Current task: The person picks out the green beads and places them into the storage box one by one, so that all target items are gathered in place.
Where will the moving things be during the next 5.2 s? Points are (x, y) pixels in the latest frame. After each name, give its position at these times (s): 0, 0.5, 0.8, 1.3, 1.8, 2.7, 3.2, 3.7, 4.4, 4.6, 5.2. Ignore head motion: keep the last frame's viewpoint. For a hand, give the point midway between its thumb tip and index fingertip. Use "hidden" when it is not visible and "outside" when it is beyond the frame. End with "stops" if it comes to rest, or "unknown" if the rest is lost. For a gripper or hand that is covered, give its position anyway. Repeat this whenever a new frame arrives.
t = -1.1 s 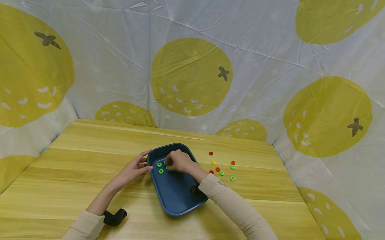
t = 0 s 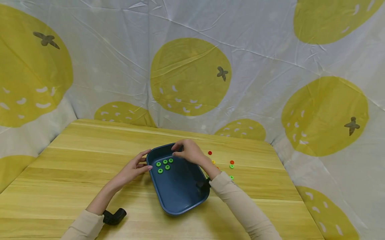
green ring bead: (221, 172) (221, 172) (221, 172) (221, 172) (221, 172) (221, 171) (222, 168) (215, 156) (190, 147) (181, 149) (173, 159)
right hand: (168, 153) (179, 147) (186, 147) (201, 154) (212, 163) (216, 173) (216, 169) (210, 157) (184, 148) (176, 151) (167, 160)

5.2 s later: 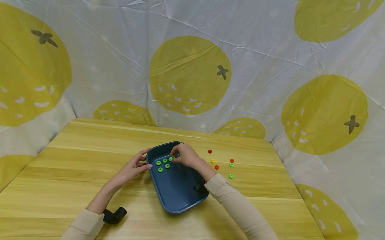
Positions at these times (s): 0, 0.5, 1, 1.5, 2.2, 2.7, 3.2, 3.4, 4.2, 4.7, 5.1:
green ring bead: (209, 174) (209, 174) (209, 174) (209, 174) (209, 174) (209, 174) (209, 174) (209, 174) (209, 173) (210, 164) (207, 156)
right hand: (167, 159) (167, 165) (167, 165) (166, 157) (185, 146) (199, 152) (204, 168) (204, 172) (204, 175) (205, 166) (202, 158)

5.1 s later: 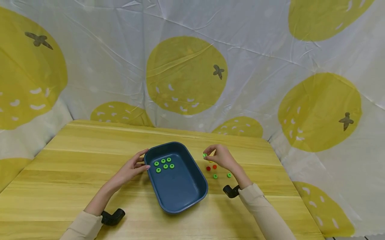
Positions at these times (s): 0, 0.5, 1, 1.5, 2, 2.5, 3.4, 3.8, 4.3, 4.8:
green ring bead: (205, 155) (194, 148) (179, 147) (165, 155) (162, 169) (163, 172) stops
right hand: (200, 157) (189, 150) (174, 149) (160, 157) (157, 170) (158, 173) (159, 165) (164, 158) (180, 154) (198, 158)

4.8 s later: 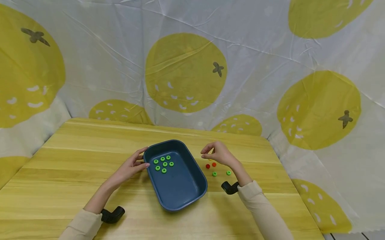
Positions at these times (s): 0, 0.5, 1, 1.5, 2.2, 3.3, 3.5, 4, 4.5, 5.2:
green ring bead: (214, 174) (214, 174) (214, 173) (211, 165) (192, 153) (168, 167) stops
right hand: (197, 157) (208, 170) (209, 176) (206, 167) (187, 154) (162, 168) (162, 170) (162, 169) (164, 162) (180, 153)

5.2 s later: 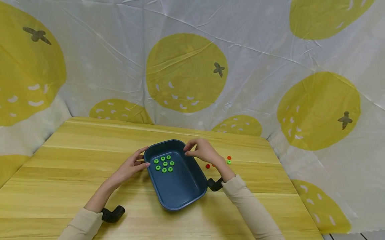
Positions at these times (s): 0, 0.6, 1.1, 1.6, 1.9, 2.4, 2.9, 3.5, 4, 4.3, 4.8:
green ring bead: hidden (228, 172) (228, 172) (228, 172) (228, 172) (226, 169) (220, 162) (209, 152) (192, 148) (181, 149) (165, 161)
right hand: (181, 153) (204, 155) (217, 163) (222, 172) (222, 174) (221, 170) (216, 164) (203, 154) (187, 149) (176, 151) (159, 161)

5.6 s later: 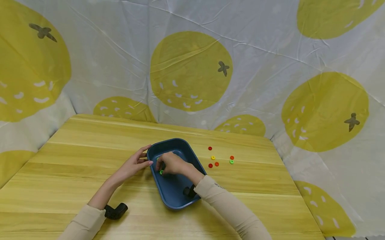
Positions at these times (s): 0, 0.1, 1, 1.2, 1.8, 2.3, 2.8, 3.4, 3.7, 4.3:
right hand: (155, 173) (155, 173) (164, 157) (167, 154) (181, 147) (196, 147) (212, 149) (225, 155) (227, 157) (228, 162)

